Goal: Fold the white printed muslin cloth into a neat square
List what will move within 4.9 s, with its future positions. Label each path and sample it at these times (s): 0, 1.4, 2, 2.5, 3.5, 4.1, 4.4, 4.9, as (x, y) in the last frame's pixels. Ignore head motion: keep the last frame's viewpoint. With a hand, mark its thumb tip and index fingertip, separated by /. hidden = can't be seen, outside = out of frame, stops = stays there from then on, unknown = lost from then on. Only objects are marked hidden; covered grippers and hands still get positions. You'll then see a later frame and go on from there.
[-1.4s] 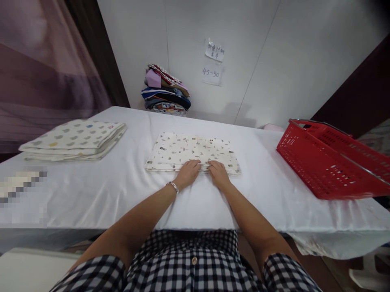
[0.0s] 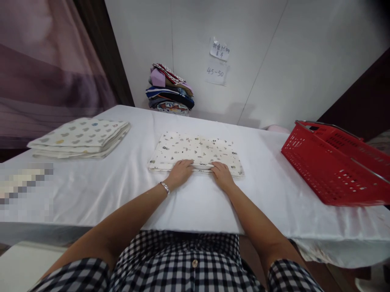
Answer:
left hand: (192, 170)/(193, 171) (191, 170)/(197, 168) (199, 170)/(201, 170) (199, 170)/(201, 171) (210, 172)/(209, 172) (213, 168)/(212, 171) (212, 169)/(212, 170) (213, 171)/(217, 174)
right hand: (213, 171)/(210, 171) (211, 171)/(208, 172) (218, 173)/(217, 172) (239, 176)/(236, 174) stops

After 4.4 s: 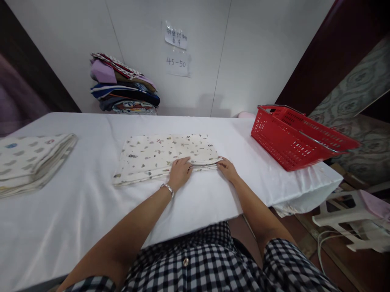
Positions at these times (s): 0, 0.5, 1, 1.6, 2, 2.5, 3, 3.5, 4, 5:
left hand: (191, 168)/(192, 169) (192, 170)/(197, 171) (200, 168)/(200, 170) (201, 169)/(201, 170) (201, 167)/(201, 170) (200, 166)/(201, 169) (200, 166)/(200, 169) (199, 169)/(201, 166) (203, 168)/(203, 162) (218, 160)/(215, 162)

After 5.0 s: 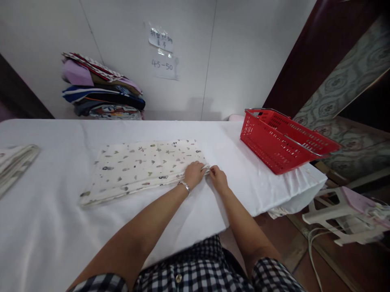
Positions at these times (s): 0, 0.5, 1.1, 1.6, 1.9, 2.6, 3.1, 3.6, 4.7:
left hand: (206, 168)/(203, 170) (206, 169)/(204, 172) (206, 169)/(204, 172) (206, 169)/(204, 174) (204, 166)/(205, 167) (193, 177)/(195, 178) (193, 177)/(193, 179) (193, 176)/(193, 178) (193, 177)/(193, 181)

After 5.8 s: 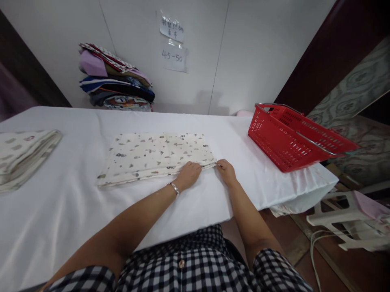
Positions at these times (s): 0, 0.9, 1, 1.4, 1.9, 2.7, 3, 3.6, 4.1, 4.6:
left hand: (198, 170)/(199, 174) (199, 170)/(202, 170) (198, 170)/(202, 170) (198, 171)/(202, 171) (197, 171)/(202, 167) (186, 171)/(190, 172) (172, 173)/(180, 174) (176, 174)/(179, 176) (179, 172)/(182, 175) (177, 175)/(181, 179)
right hand: (218, 166)/(214, 165) (217, 168)/(212, 165) (217, 168)/(212, 166) (214, 170)/(209, 167) (207, 172)/(204, 168) (203, 170)/(200, 170) stops

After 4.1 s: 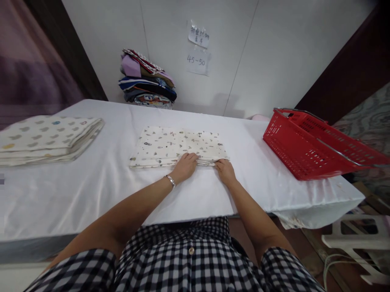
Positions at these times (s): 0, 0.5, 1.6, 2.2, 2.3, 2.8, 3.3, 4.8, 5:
left hand: (194, 164)/(197, 167) (193, 167)/(195, 171) (199, 166)/(200, 169) (200, 166)/(201, 168) (200, 166)/(202, 168) (201, 166)/(202, 167) (198, 165)/(198, 167) (176, 167)/(178, 170) (175, 167)/(176, 170)
right hand: (216, 165)/(213, 165) (215, 165)/(213, 165) (215, 165)/(213, 165) (215, 166)/(213, 165) (214, 166)/(213, 164) (205, 167)/(204, 165) (202, 166)/(200, 165) stops

